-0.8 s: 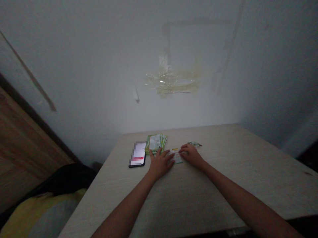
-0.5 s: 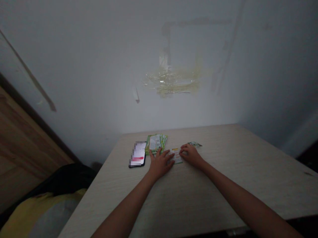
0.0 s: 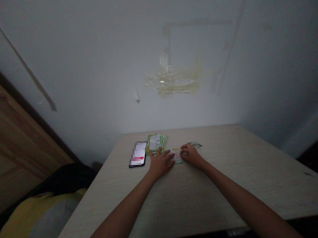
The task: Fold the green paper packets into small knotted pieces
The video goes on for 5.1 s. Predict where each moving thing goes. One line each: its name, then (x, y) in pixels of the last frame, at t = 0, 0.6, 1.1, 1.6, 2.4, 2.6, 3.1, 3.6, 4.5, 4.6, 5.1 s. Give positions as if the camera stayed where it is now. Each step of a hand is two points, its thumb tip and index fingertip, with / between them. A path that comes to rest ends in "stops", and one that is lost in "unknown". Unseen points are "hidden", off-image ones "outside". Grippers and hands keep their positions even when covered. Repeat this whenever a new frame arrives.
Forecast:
right hand: (181, 155)/(181, 155) (183, 160)/(182, 159) (184, 164)/(183, 163) (184, 161)/(182, 160) (181, 153)/(179, 153) (180, 151)/(179, 152) (180, 151)/(177, 149) (181, 152)/(179, 153) (181, 151)/(177, 147) (181, 151)/(178, 148) (181, 156)/(181, 156)

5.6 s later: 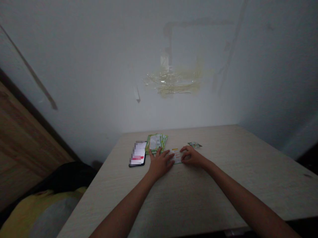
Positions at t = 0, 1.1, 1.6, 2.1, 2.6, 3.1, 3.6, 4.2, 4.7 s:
left hand: (174, 161)/(175, 155) (174, 161)/(173, 157) (173, 160)/(173, 157) (172, 161)/(168, 146) (170, 160)/(174, 156) (175, 165)/(175, 157) (173, 160)/(174, 159) (172, 157)/(172, 149) (171, 159)/(175, 154)
right hand: (183, 162)/(182, 162) (181, 160)/(178, 157) (178, 160)/(177, 160) (183, 155)/(179, 142) (184, 157)/(179, 155) (181, 164)/(178, 157) (181, 160)/(180, 158) (182, 156)/(180, 147) (181, 157)/(177, 149)

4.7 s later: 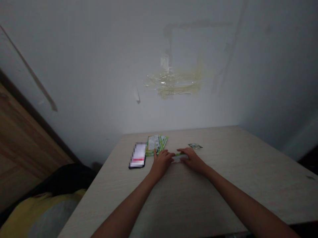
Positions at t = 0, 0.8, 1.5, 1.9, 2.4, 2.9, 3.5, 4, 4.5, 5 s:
right hand: (182, 159)/(178, 150) (182, 158)/(180, 158) (181, 156)/(179, 154) (181, 158)/(178, 154) (180, 160)/(176, 156) stops

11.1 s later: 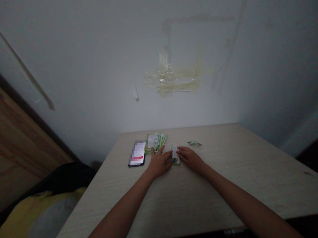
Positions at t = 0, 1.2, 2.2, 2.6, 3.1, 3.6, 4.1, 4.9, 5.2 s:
right hand: (179, 156)/(175, 152) (181, 154)/(177, 153) (182, 160)/(178, 161) (181, 163)/(181, 165) (181, 165)/(182, 168) (182, 163)/(179, 162) (182, 166)/(183, 169) (182, 164)/(179, 163) (181, 160)/(181, 159)

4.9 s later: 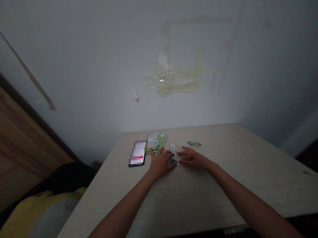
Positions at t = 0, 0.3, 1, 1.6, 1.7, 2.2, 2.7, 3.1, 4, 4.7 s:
right hand: (182, 164)/(179, 163) (181, 160)/(180, 159) (180, 153)/(178, 152) (179, 150)/(177, 148) (179, 149)/(177, 147) (178, 147)/(177, 145) (179, 150)/(177, 151) (180, 155)/(179, 156) (179, 151)/(178, 151) (177, 145)/(176, 145)

